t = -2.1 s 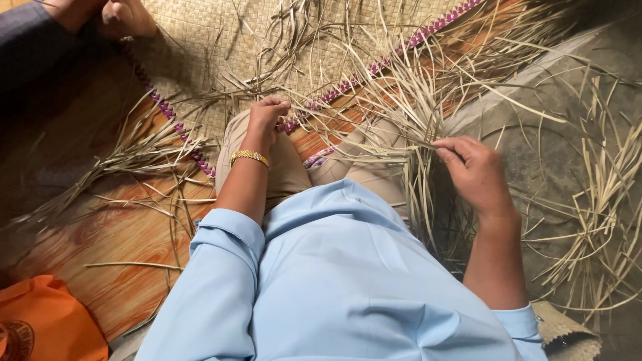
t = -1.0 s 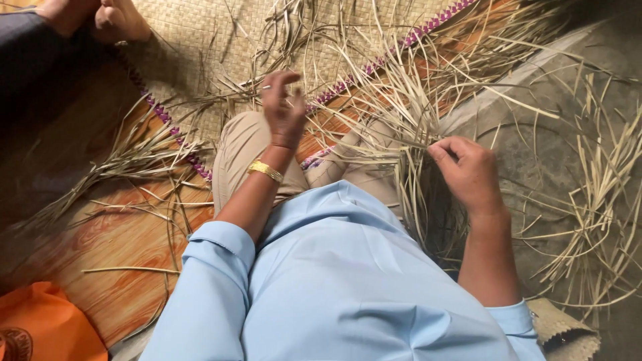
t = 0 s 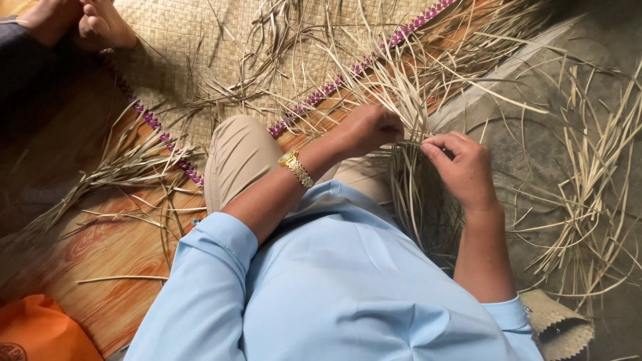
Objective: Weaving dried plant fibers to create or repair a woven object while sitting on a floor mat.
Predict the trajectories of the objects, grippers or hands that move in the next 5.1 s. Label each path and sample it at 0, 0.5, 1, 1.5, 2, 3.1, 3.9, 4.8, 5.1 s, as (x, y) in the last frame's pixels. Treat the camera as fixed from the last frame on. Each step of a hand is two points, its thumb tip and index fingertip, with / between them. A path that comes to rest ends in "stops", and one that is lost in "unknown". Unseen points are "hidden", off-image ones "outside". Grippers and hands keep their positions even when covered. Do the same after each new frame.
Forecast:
left hand: (403, 143)/(404, 138) (404, 146)/(412, 145) (407, 152)/(408, 147) (401, 153)/(408, 146) (410, 154)/(407, 148) (399, 155)/(400, 146) (390, 157)/(399, 147) (389, 156)/(400, 148) (389, 150)/(403, 142)
right hand: (424, 146)/(425, 145) (418, 151)/(420, 144) (419, 153)/(420, 147) (420, 155)/(418, 149) (419, 152)/(417, 145) (434, 145)/(432, 148) (427, 159)/(422, 149) (416, 159)/(419, 150) (417, 156)/(420, 152)

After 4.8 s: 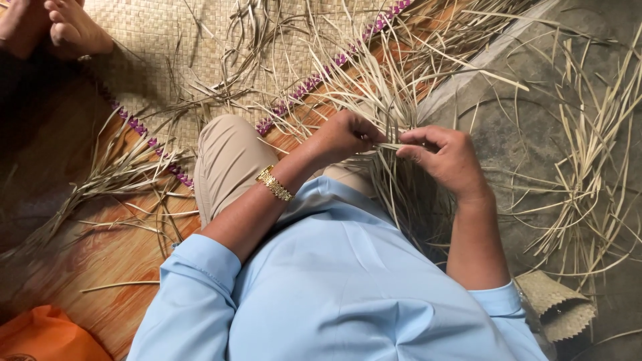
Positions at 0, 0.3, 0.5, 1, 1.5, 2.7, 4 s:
left hand: (373, 149)/(384, 140) (372, 144)/(386, 134) (371, 140)/(384, 122) (383, 146)/(385, 139) (383, 149)/(386, 141) (385, 147)/(384, 142) (381, 147)/(379, 144)
right hand: (399, 152)/(402, 142) (401, 148)/(403, 144) (402, 148)/(403, 143) (409, 146)/(402, 139) (398, 147)/(399, 143) (392, 141)/(398, 131) (393, 156)/(398, 155)

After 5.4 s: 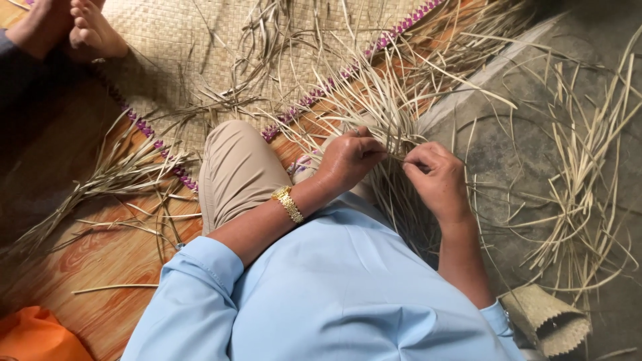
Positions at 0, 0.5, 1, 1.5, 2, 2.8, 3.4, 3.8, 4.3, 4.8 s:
unfinished weaving with loose straw strands: (396, 146) (392, 150) (394, 152) (414, 168) (410, 169) (407, 169) (410, 169) (408, 169) (404, 168) (403, 172)
small woven basket with zigzag rim: (547, 319) (547, 319) (547, 319) (541, 340) (570, 306) (588, 317) (598, 314) (604, 315) (615, 315) (611, 307)
right hand: (405, 169)/(404, 164) (408, 172)/(407, 162) (478, 208)/(480, 205) outside (600, 336)/(610, 320) (606, 348)/(609, 327) (606, 347)/(604, 322) (607, 350)/(604, 324) (608, 353)/(605, 326) (594, 342)/(592, 319)

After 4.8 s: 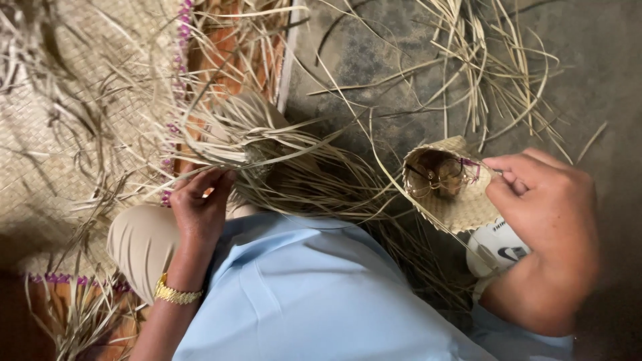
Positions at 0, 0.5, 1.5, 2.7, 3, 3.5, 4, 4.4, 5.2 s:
unfinished weaving with loose straw strands: (251, 160) (247, 166) (247, 159) (253, 159) (247, 163) (232, 166) (233, 167) (236, 163) (236, 163)
small woven basket with zigzag rim: (449, 183) (400, 135) (392, 140) (363, 163) stops
left hand: (232, 176)/(226, 170) (239, 182)/(234, 175) (239, 180)/(239, 175) (249, 179)/(247, 174) (243, 178)/(244, 175) (241, 176)/(238, 175) (239, 176)/(237, 168) (240, 179)/(239, 173) (237, 175)/(233, 173)
right hand: (502, 178)/(489, 159) (453, 124)/(457, 112) (416, 124)/(418, 112) (424, 64)/(425, 54) (275, 172)/(259, 153) (229, 132)/(218, 118) (239, 177)/(228, 171) (238, 175)/(241, 169) (245, 169)/(243, 167)

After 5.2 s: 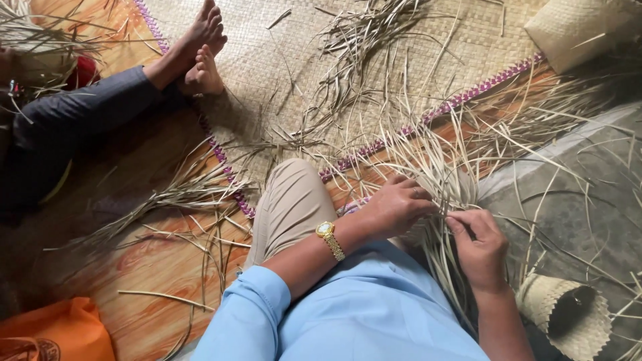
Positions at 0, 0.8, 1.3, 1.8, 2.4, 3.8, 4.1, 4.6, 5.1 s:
unfinished weaving with loose straw strands: (443, 209) (439, 215) (447, 211) (443, 205) (435, 194) (426, 192) (432, 194) (432, 196) (442, 202)
left hand: (431, 214)/(431, 211) (424, 224)/(432, 223) (433, 213)/(441, 212) (432, 218)/(436, 216) (418, 207)/(425, 198) (417, 207)/(416, 200) (420, 207)/(421, 199) (424, 210)/(419, 204) (424, 214)/(425, 206)
right hand: (446, 218)/(448, 216) (444, 223)/(444, 219) (452, 228)/(451, 218) (444, 225)/(445, 215) (434, 223)/(442, 205) (431, 207)/(429, 200) (428, 210)/(429, 210) (437, 206)/(440, 209) (501, 219)/(496, 216)

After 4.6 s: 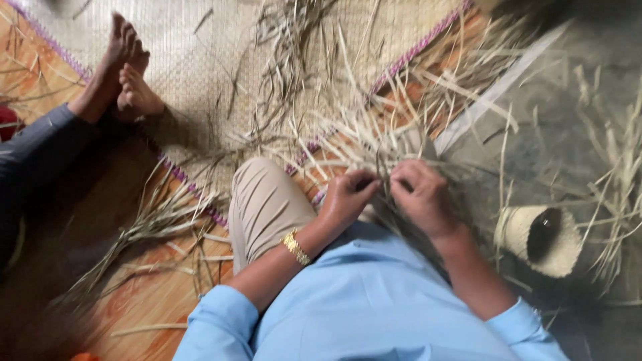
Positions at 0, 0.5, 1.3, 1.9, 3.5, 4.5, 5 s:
unfinished weaving with loose straw strands: (384, 172) (396, 176) (384, 163) (404, 182) (395, 176) (383, 167) (384, 162)
left hand: (381, 188)/(377, 182) (381, 192)/(381, 183) (376, 176)/(373, 172) (385, 199)/(388, 192) (381, 187)/(380, 181) stops
right hand: (391, 182)/(393, 184) (454, 179)/(448, 177) (394, 180)/(395, 176) (419, 69)/(413, 85) unknown

